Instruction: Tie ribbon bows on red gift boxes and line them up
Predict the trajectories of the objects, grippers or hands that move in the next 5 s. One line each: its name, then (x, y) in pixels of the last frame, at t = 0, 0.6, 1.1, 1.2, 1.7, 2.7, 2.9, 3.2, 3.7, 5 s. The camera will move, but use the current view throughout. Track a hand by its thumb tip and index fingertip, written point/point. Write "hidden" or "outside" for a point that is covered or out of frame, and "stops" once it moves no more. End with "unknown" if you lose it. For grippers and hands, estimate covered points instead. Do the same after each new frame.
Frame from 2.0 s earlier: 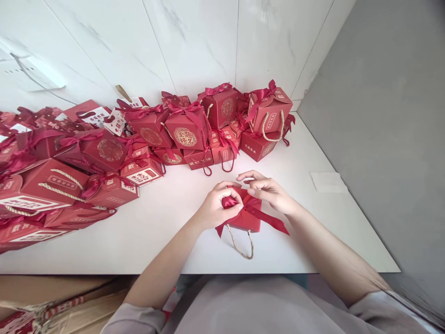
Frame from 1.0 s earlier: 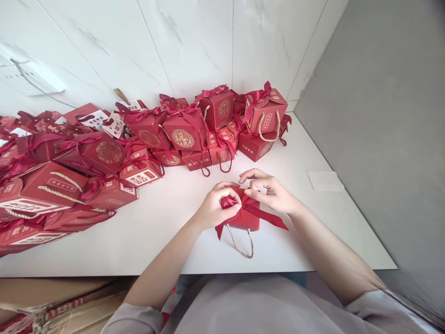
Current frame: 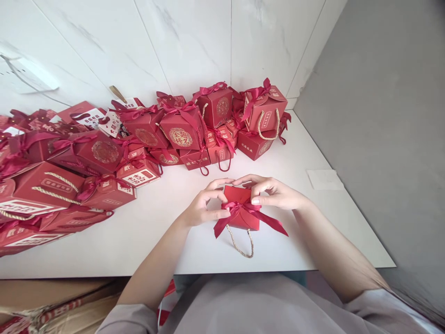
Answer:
red gift box with ribbon bow and rope handles: (241, 208) (237, 206) (235, 206) (234, 207) (231, 206) (233, 206) (233, 205) (232, 201) (233, 199) (240, 200)
left hand: (232, 214)/(226, 210) (229, 204)/(221, 211) (230, 199)/(216, 208) (229, 198)/(215, 207) (225, 194)/(217, 208) (226, 198)/(212, 210) (225, 198)/(212, 210) (225, 192)/(216, 198) (227, 198)/(214, 205) (228, 204)/(226, 212)
right hand: (251, 202)/(258, 210) (251, 197)/(257, 205) (246, 196)/(255, 202) (246, 200)/(253, 205) (245, 202)/(250, 210) (244, 195)/(252, 207) (245, 196)/(254, 207) (244, 193)/(256, 205) (245, 186)/(252, 199) (250, 184)/(248, 196)

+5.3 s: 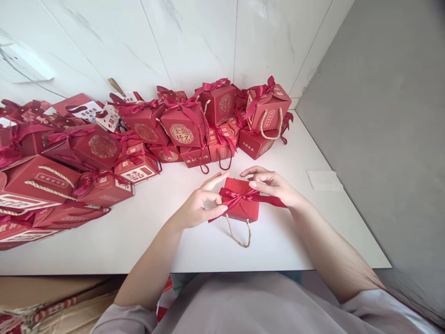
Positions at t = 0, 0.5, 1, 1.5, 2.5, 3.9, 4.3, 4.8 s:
red gift box with ribbon bow and rope handles: (241, 199) (239, 199) (238, 199) (238, 195) (239, 195) (239, 201) (239, 200) (224, 190)
left hand: (226, 207)/(217, 217) (221, 206)/(211, 216) (223, 216)/(214, 232) (226, 205)/(228, 217) (225, 197)/(218, 210) (217, 182)/(219, 178) (239, 196)/(235, 195) (221, 187)/(220, 186)
right hand: (250, 183)/(253, 195) (252, 184)/(254, 197) (253, 185)/(256, 197) (251, 187)/(260, 200) (250, 186)/(263, 192) (248, 186)/(254, 192) (248, 182)/(248, 181) (252, 178)/(251, 193)

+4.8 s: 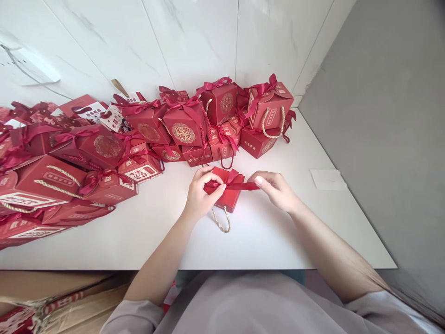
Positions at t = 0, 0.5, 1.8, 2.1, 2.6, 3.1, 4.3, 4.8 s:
red gift box with ribbon bow and rope handles: (225, 189) (225, 190) (225, 192) (225, 191) (224, 197) (224, 198) (221, 200) (217, 207)
left hand: (223, 186)/(221, 185) (223, 185)/(222, 186) (213, 186)/(210, 183) (211, 187)/(207, 191) (216, 186)/(201, 195) (216, 185)/(202, 195) (209, 190)/(205, 196) (210, 187)/(200, 198)
right hand: (253, 177)/(252, 192) (246, 183)/(253, 198) (246, 189)/(245, 204) (240, 197)/(247, 205) (242, 201)/(246, 209) (246, 203)/(250, 211) (250, 205)/(246, 223) (242, 215)/(240, 222)

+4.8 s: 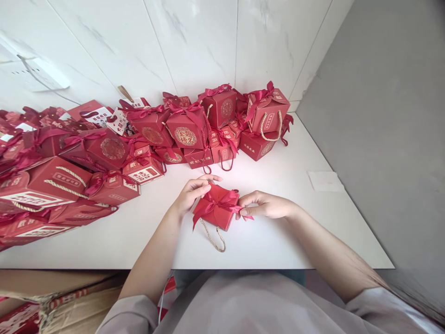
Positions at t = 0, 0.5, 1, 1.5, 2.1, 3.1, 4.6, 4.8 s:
red gift box with ribbon bow and rope handles: (218, 206) (217, 205) (218, 205) (222, 205) (224, 199) (217, 172) (218, 183) (217, 183)
left hand: (211, 187)/(201, 198) (207, 175)/(199, 196) (206, 173)/(202, 197) (207, 183)/(216, 186) (212, 223)/(221, 181) (217, 191)/(198, 163) (206, 189)/(209, 170) (204, 186)/(213, 173)
right hand: (241, 214)/(240, 221) (242, 215)/(243, 221) (244, 216)/(239, 221) (246, 215)/(249, 218) (248, 212)/(242, 210) (239, 198)/(231, 201) (245, 191)/(248, 176) (235, 197)/(238, 164)

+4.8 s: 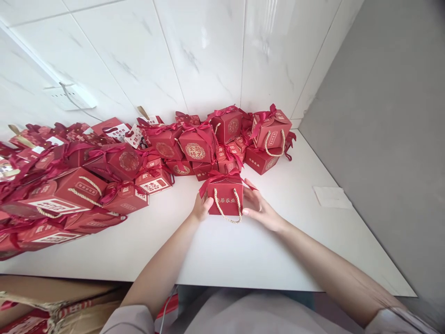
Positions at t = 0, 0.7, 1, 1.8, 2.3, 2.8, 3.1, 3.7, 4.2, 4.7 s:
red gift box with ribbon bow and rope handles: (225, 195) (227, 193) (228, 189) (234, 180) (234, 181) (230, 182) (225, 181) (241, 191) (233, 187) (227, 183)
left hand: (212, 197)/(221, 185) (213, 196)/(222, 181) (213, 192)/(222, 182) (214, 187)/(230, 188) (210, 186)/(221, 180) (217, 190)/(222, 179) (211, 187)/(222, 183) (219, 192)/(222, 179) (221, 196)/(226, 182) (202, 182)/(230, 188)
right hand: (242, 209)/(245, 177) (242, 210)/(240, 178) (242, 206)/(241, 177) (251, 194)/(242, 177) (247, 196)/(243, 177) (246, 198)/(241, 178) (247, 195)/(242, 178) (249, 194)/(244, 182) (257, 186)/(247, 175) (253, 189)/(244, 180)

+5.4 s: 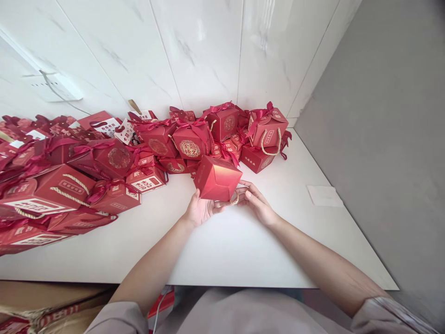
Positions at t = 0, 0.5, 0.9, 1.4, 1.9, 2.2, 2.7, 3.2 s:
red gift box with ribbon bow and rope handles: (218, 179) (223, 180) (230, 188) (228, 187) (236, 188) (233, 188) (233, 191) (234, 196)
left hand: (199, 187)/(224, 185) (223, 203)/(207, 173) (213, 205)/(209, 175) (198, 189)/(199, 173) (196, 188)/(193, 169) (194, 186)/(196, 178) (213, 198)/(210, 207) (211, 194)/(218, 187)
right hand: (246, 191)/(238, 182) (249, 187)/(239, 181) (253, 180)/(250, 178) (264, 176)/(263, 176) (281, 177)/(278, 169) (273, 178)/(271, 170) (249, 185)/(245, 176) (253, 185)/(249, 185)

